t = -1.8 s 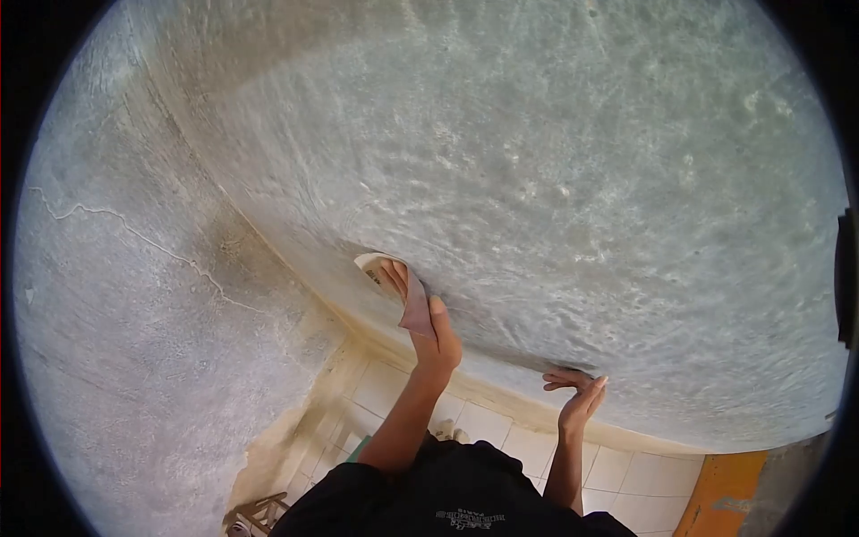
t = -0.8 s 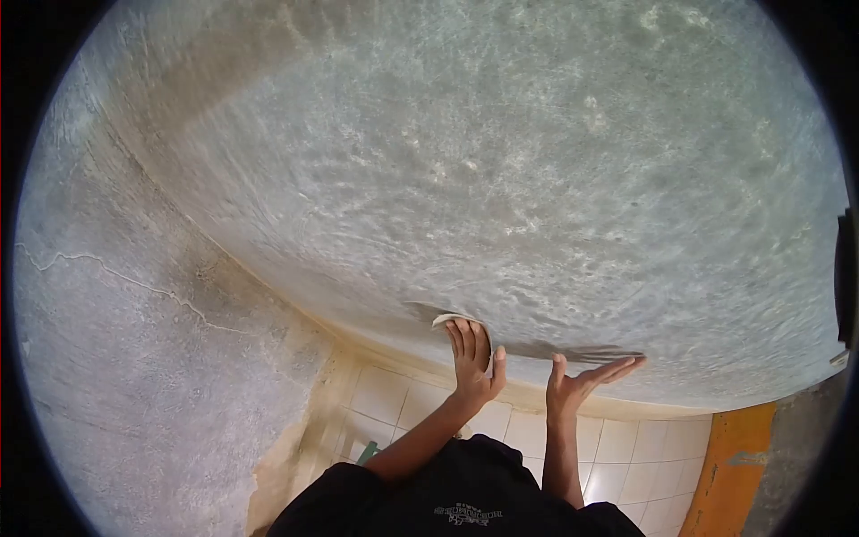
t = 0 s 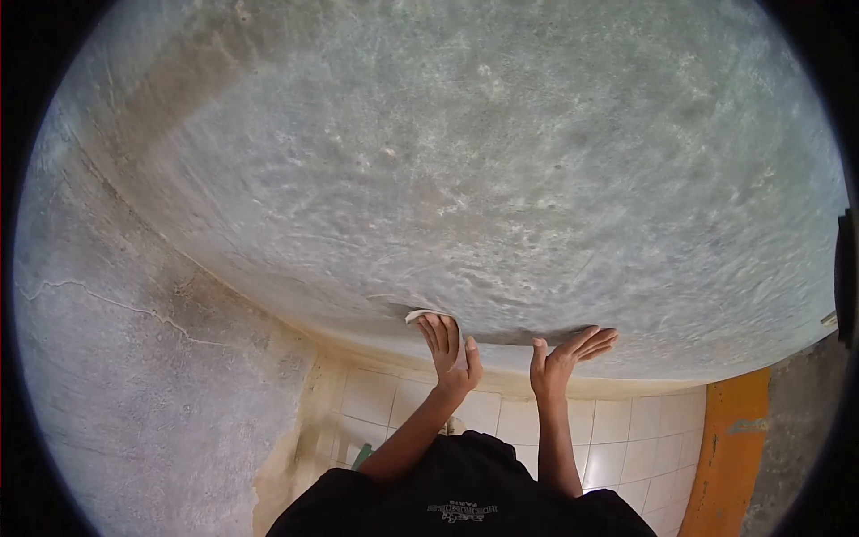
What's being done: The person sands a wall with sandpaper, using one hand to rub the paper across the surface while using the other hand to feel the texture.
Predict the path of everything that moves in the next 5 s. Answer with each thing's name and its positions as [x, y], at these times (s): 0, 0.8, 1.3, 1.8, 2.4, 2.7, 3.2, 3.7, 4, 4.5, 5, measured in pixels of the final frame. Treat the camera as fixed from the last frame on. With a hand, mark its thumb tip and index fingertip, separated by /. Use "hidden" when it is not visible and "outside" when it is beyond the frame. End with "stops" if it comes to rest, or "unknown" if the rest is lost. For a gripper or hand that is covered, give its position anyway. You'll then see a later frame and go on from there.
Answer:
sheet of sandpaper: [438, 321] [437, 318] [430, 314] [446, 333] [450, 327] [455, 330] [443, 320] [484, 338] [459, 316] [468, 312] [415, 339]
left hand: [469, 339]/[445, 312] [473, 338]/[444, 311] [472, 339]/[443, 312] [474, 344]/[455, 320] [477, 344]/[461, 326] [478, 345]/[452, 314] [486, 340]/[450, 310] [506, 352]/[480, 325] [502, 339]/[468, 309] [505, 339]/[476, 317] [419, 337]/[411, 322]

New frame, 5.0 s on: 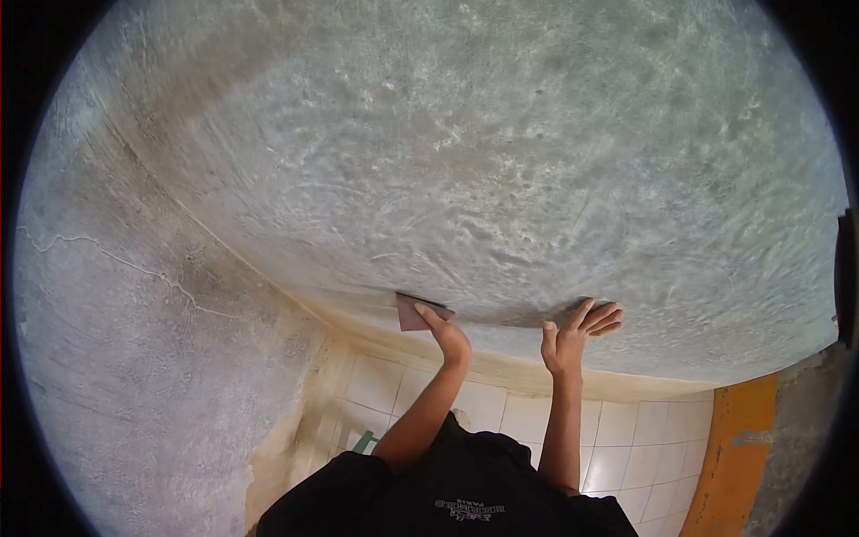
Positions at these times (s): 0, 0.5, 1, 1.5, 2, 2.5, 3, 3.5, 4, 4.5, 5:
sheet of sandpaper: [419, 311] [419, 311] [418, 317] [417, 321] [427, 324] [440, 328] [448, 332] [456, 332] [451, 336] [459, 338] [479, 341]
left hand: [422, 308]/[416, 295] [402, 302]/[425, 294] [397, 308]/[420, 296] [402, 313]/[417, 311] [412, 319]/[422, 321] [422, 323]/[434, 319] [436, 321]/[446, 314] [438, 319]/[451, 308] [431, 324]/[444, 315] [443, 328]/[454, 321] [463, 333]/[474, 329]

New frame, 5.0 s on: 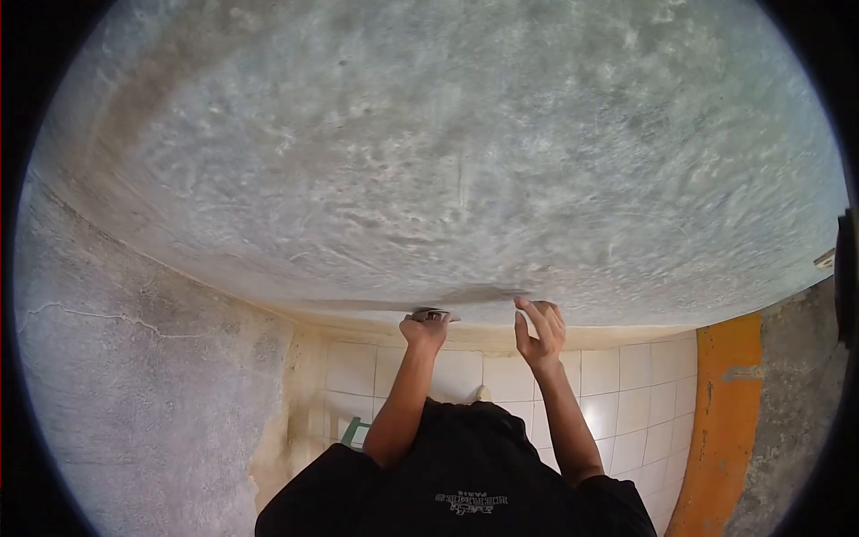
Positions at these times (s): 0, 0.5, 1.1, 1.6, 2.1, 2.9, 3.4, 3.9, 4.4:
sheet of sandpaper: [429, 315] [441, 315] [434, 312] [415, 311] [421, 316] [468, 317] stops
left hand: [412, 310]/[421, 305] [419, 313]/[438, 301] [417, 307]/[435, 299] [396, 306]/[417, 293] [406, 313]/[420, 300] [481, 315]/[488, 319] [487, 323]/[489, 326] [485, 320]/[488, 322] [475, 315]/[480, 313]
right hand: [516, 311]/[521, 299] [520, 300]/[520, 296] [519, 298]/[520, 295] [519, 297]/[517, 297] [520, 298]/[517, 297] [554, 301]/[544, 300] [574, 305]/[562, 302] stops

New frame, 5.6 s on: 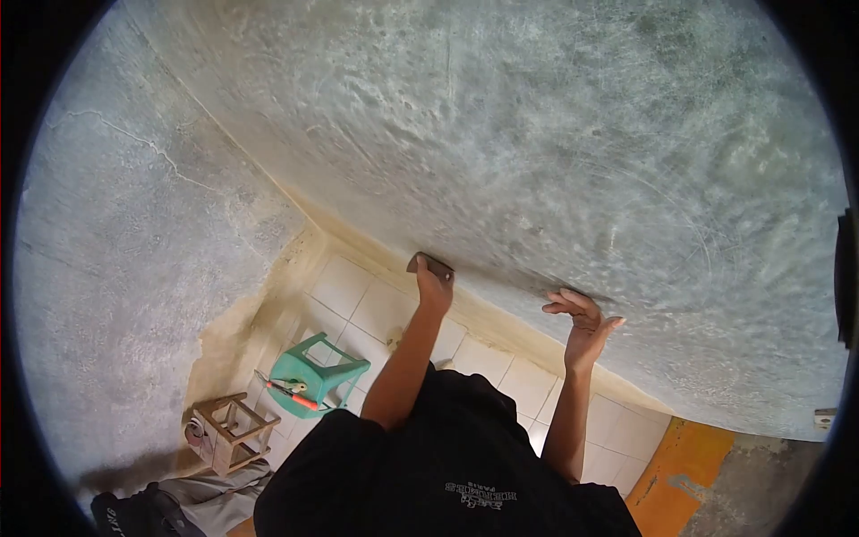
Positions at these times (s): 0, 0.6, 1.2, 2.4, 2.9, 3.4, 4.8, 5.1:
sheet of sandpaper: [431, 266] [426, 259] [394, 238] [367, 227] [365, 228] [371, 231] [416, 260] [442, 276]
left hand: [417, 256]/[430, 254] [414, 249]/[430, 240] [381, 227]/[399, 220] [350, 212]/[369, 211] [353, 217]/[359, 217] [366, 220]/[364, 226] [402, 249]/[405, 252] [416, 264]/[440, 264]
right hand: [624, 319]/[562, 294] [618, 319]/[560, 292] [582, 310]/[567, 286] [486, 295]/[490, 287] [507, 301]/[491, 281] [516, 303]/[489, 281] [507, 302]/[490, 286] [480, 305]/[465, 300]

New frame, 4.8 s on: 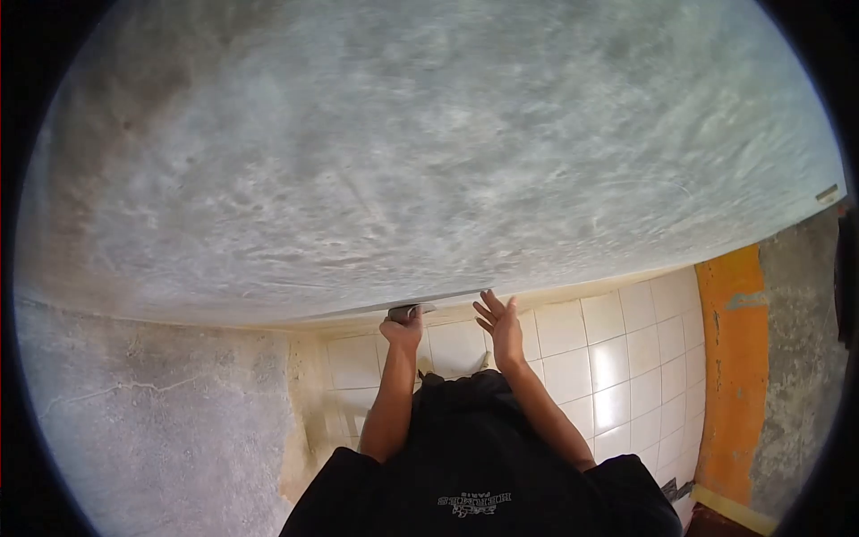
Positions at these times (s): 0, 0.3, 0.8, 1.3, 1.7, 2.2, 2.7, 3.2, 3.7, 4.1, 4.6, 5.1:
sheet of sandpaper: [407, 311] [437, 308] [487, 300] [522, 293] [517, 291] [524, 293] [505, 294] [518, 292] [533, 287] [535, 284] [541, 286] [532, 288]
left hand: [388, 311]/[393, 313] [410, 315]/[428, 300] [465, 302]/[485, 292] [455, 314]/[467, 317] [424, 324]/[436, 319] [360, 304]/[374, 297] [354, 291]/[370, 286] [353, 297]/[369, 287] [358, 292]/[374, 280] [359, 310]/[377, 304] [368, 308]/[386, 304] [374, 314]/[389, 309]
right hand: [512, 300]/[486, 293] [487, 311]/[471, 314] [520, 296]/[490, 293] [545, 295]/[525, 276] [553, 287]/[528, 267] [553, 294]/[526, 268] [525, 282]/[517, 264] [539, 285]/[531, 268] [554, 289]/[543, 269] [559, 287]/[552, 271] [563, 292]/[553, 276] [564, 289]/[545, 266]

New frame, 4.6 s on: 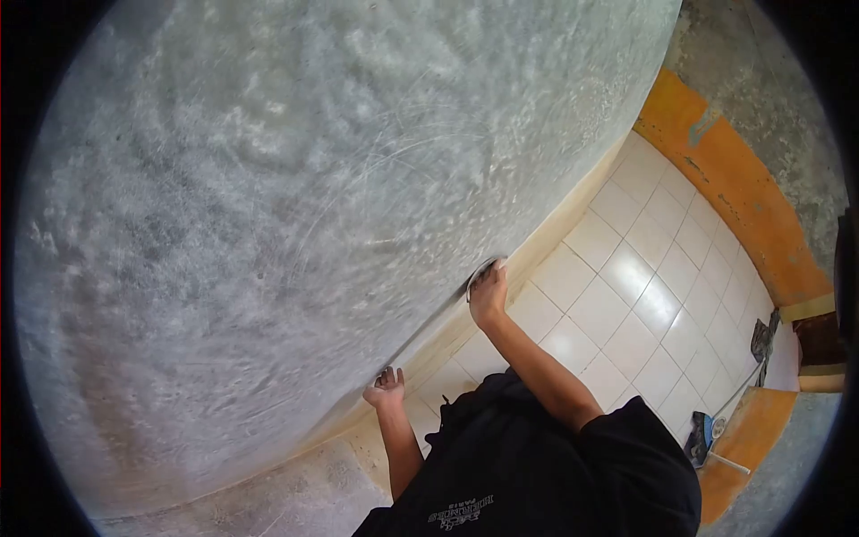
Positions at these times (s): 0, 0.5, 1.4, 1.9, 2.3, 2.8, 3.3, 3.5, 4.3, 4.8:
sheet of sandpaper: [483, 273] [474, 281] [454, 304] [475, 278] [511, 222] [510, 178] [524, 150] [484, 194] [488, 187] [519, 153]
left hand: [363, 384]/[378, 370] [372, 385]/[384, 373] [453, 335]/[442, 323] [466, 312]/[462, 296] [460, 338]/[456, 324] [427, 338]/[430, 330] [369, 323]/[405, 322] [364, 324]/[404, 317] [358, 345]/[398, 324] [368, 348]/[403, 340]
right hand: [504, 264]/[489, 255] [499, 262]/[474, 253] [480, 276]/[449, 284] [466, 279]/[485, 268] [487, 242]/[513, 215] [475, 220]/[494, 182] [504, 192]/[505, 156] [485, 228]/[470, 197] [466, 233]/[484, 181] [511, 190]/[515, 141]

